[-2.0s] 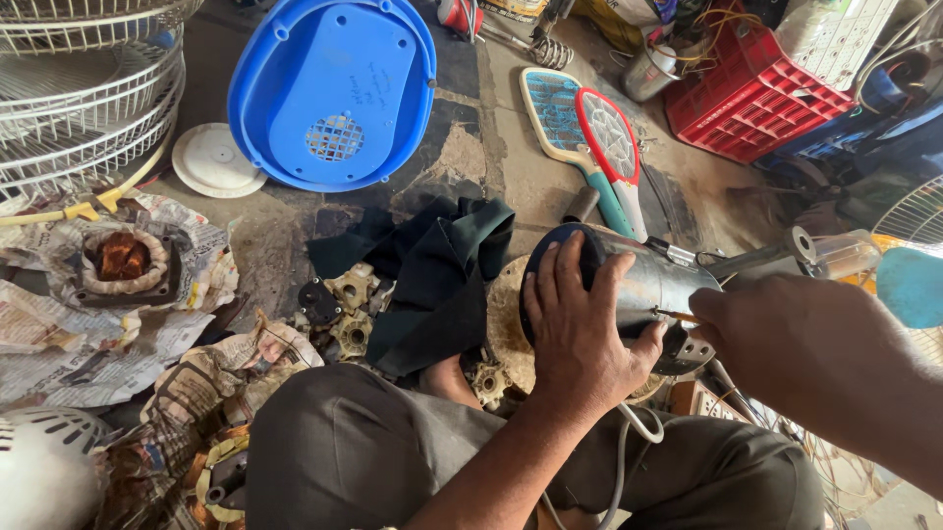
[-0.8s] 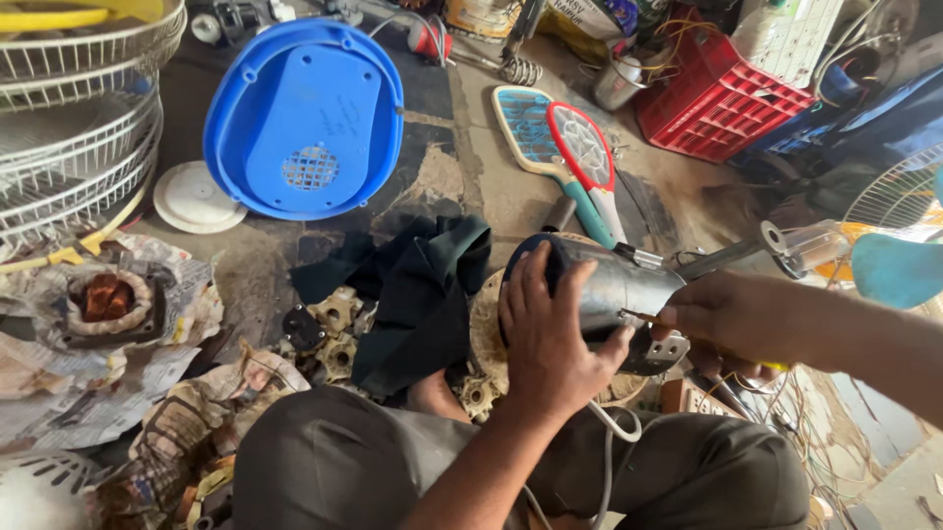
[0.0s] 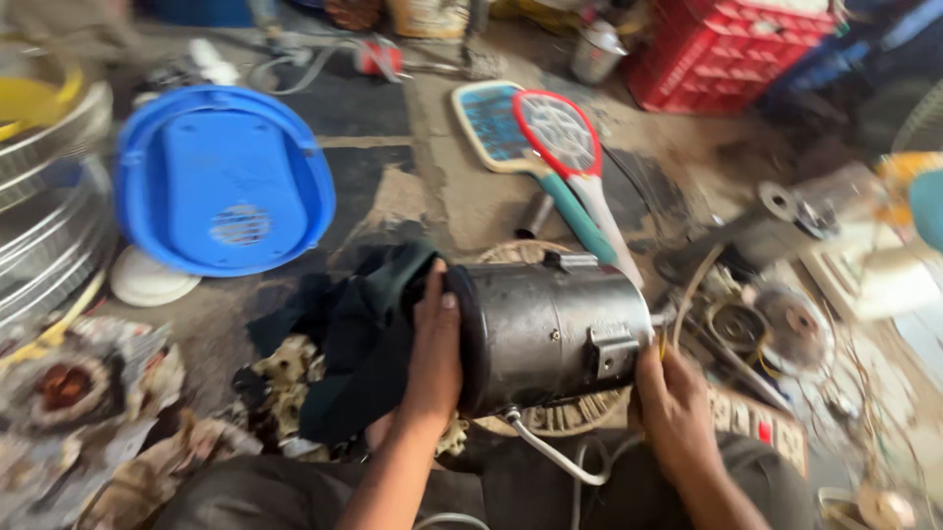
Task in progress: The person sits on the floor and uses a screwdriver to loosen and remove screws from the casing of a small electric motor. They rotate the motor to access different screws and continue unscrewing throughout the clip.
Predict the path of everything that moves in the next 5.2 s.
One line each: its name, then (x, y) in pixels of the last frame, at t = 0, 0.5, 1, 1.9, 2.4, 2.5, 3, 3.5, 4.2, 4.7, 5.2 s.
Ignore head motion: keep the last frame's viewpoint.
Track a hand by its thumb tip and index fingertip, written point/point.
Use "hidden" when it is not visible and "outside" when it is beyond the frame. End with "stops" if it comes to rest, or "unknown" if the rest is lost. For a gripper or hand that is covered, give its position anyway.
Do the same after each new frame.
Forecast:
black cylindrical electric motor: (548, 334) (516, 335) (549, 320) (497, 295) (528, 312) stops
yellow-handled screwdriver: (663, 350) (633, 278) (711, 287) (678, 308) (562, 444) (572, 414) (575, 386) (574, 370) (580, 371) (573, 405) (569, 397)
left hand: (445, 297)/(438, 263) (419, 302)/(421, 290) (494, 289)/(454, 228) (397, 241)/(451, 259) (472, 287)/(427, 252) (472, 295)/(430, 255) (465, 292)/(430, 256) (472, 297)/(433, 260) stops
right hand: (643, 353)/(627, 374) (617, 272)/(629, 311) (680, 297)/(675, 299) (671, 319)/(669, 307) (561, 460)/(551, 428) (560, 426)/(561, 411) (550, 385)/(542, 390) (539, 372)/(538, 378) (538, 375)/(541, 374) (553, 384)/(565, 371) (550, 379)/(561, 383)

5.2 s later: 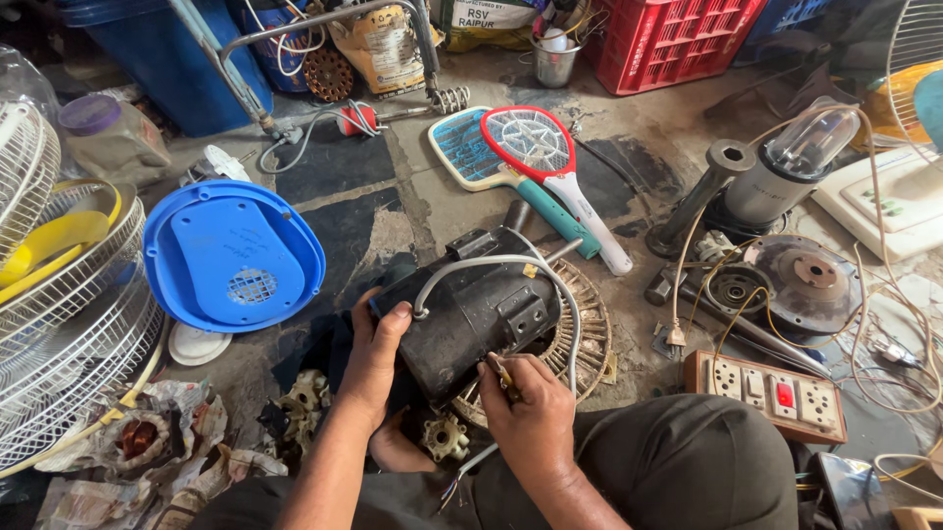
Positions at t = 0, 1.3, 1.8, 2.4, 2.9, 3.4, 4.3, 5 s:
yellow-handled screwdriver: (505, 381) (553, 415) (526, 386) (538, 397) (497, 397) (537, 408) (514, 390) (527, 386)
left hand: (402, 311)/(385, 288) (490, 372)/(440, 299) (489, 373)/(440, 301) stops
right hand: (485, 368)/(497, 370) (531, 414)/(524, 378) (533, 410)/(521, 380) (524, 401)/(520, 377) (503, 396)/(510, 395) (519, 413)/(523, 382) (517, 399)/(525, 383) (527, 389)/(538, 393)

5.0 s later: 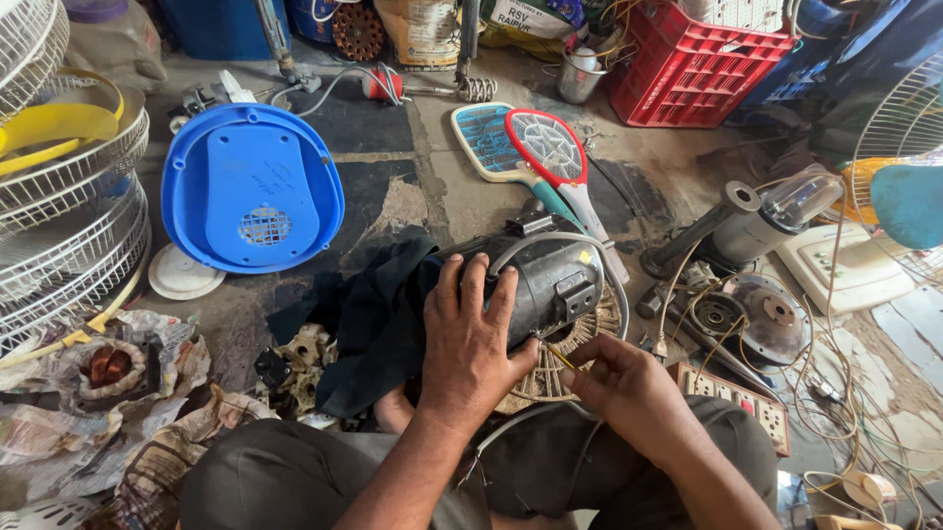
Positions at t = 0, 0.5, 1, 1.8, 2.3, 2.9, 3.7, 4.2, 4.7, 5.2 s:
black cylindrical electric motor: (528, 286) (524, 286) (511, 290) stops
yellow-handled screwdriver: (567, 364) (564, 356) (567, 351) (575, 361) (576, 368) (566, 353) (600, 384) (601, 388) (570, 357) (577, 363)
left hand: (532, 343)/(508, 267) (534, 343)/(508, 266) (454, 288)/(414, 245) (462, 288)/(424, 250) (478, 301)/(425, 251) (479, 301)/(425, 251) (480, 302)/(426, 251) (479, 302)/(428, 251) (478, 303)/(426, 252) (494, 317)/(420, 249)
right hand: (571, 365)/(574, 372) (567, 366)/(579, 378) (573, 362)/(582, 352) (574, 354)/(584, 362) (567, 359)/(579, 365) (576, 358)/(587, 366) (582, 351)/(577, 386) (584, 359)/(573, 376) (567, 354)/(574, 351) (579, 349)/(580, 366)

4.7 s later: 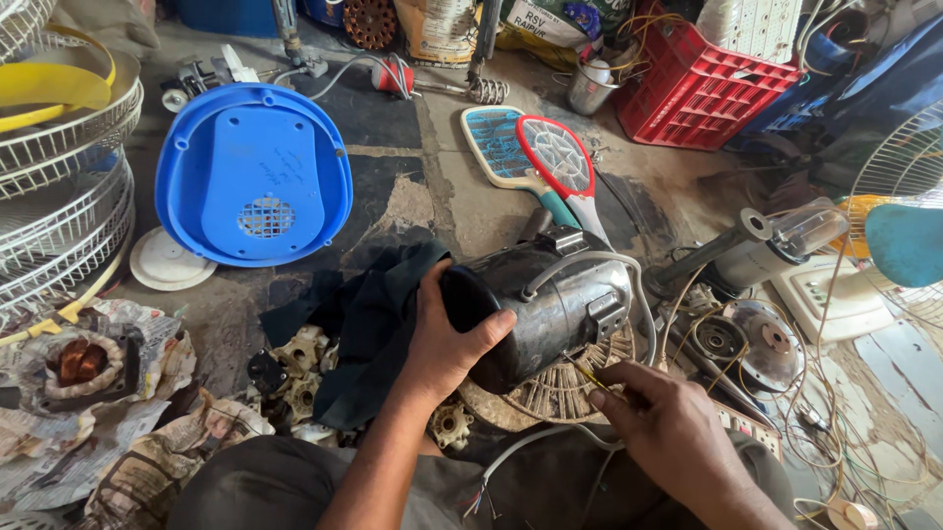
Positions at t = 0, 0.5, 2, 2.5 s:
yellow-handled screwdriver: (600, 384) (601, 389) (605, 406) (597, 398)
left hand: (509, 321)/(447, 260) (524, 338)/(443, 257) (522, 346)/(442, 258) (535, 360)/(444, 257)
right hand: (600, 381)/(602, 377) (606, 374)/(603, 391) (601, 383)/(586, 395) (597, 387)/(588, 395)

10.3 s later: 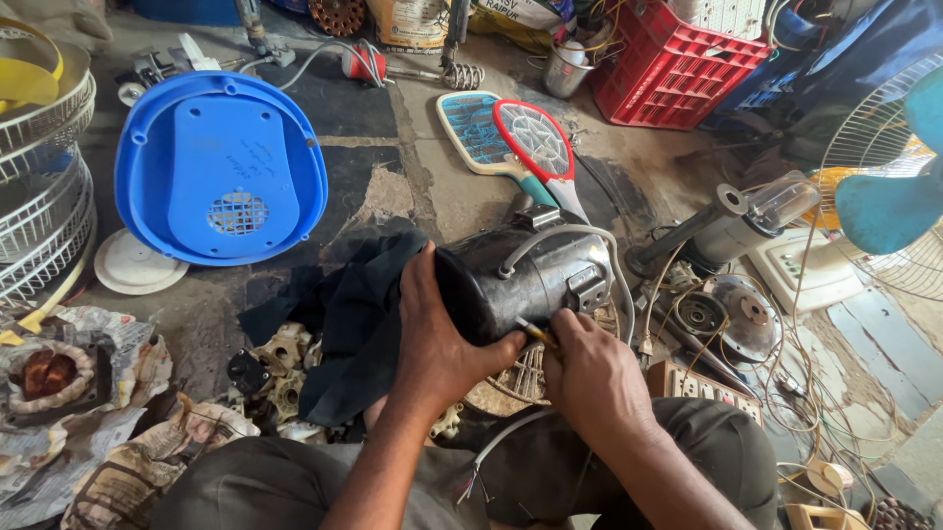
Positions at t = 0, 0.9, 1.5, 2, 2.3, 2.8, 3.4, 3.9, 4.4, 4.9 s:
yellow-handled screwdriver: (547, 339) (560, 330) (565, 339) (570, 340) (576, 340) (585, 353) (644, 361) (562, 400) (507, 426) (499, 421)
left hand: (518, 341)/(423, 241) (519, 342)/(425, 240) (520, 345)/(426, 242) (521, 344)/(427, 241) (521, 345)/(426, 241) (522, 343)/(425, 239) (517, 344)/(412, 247) outside outside outside
right hand: (550, 348)/(559, 336) (546, 336)/(561, 328) (547, 341)/(565, 340) (547, 337)/(569, 342) (544, 346)/(569, 339) (551, 349)/(565, 342) (589, 357)/(594, 347) (502, 422)/(501, 418) (477, 463)/(485, 455) (471, 458)/(475, 453)

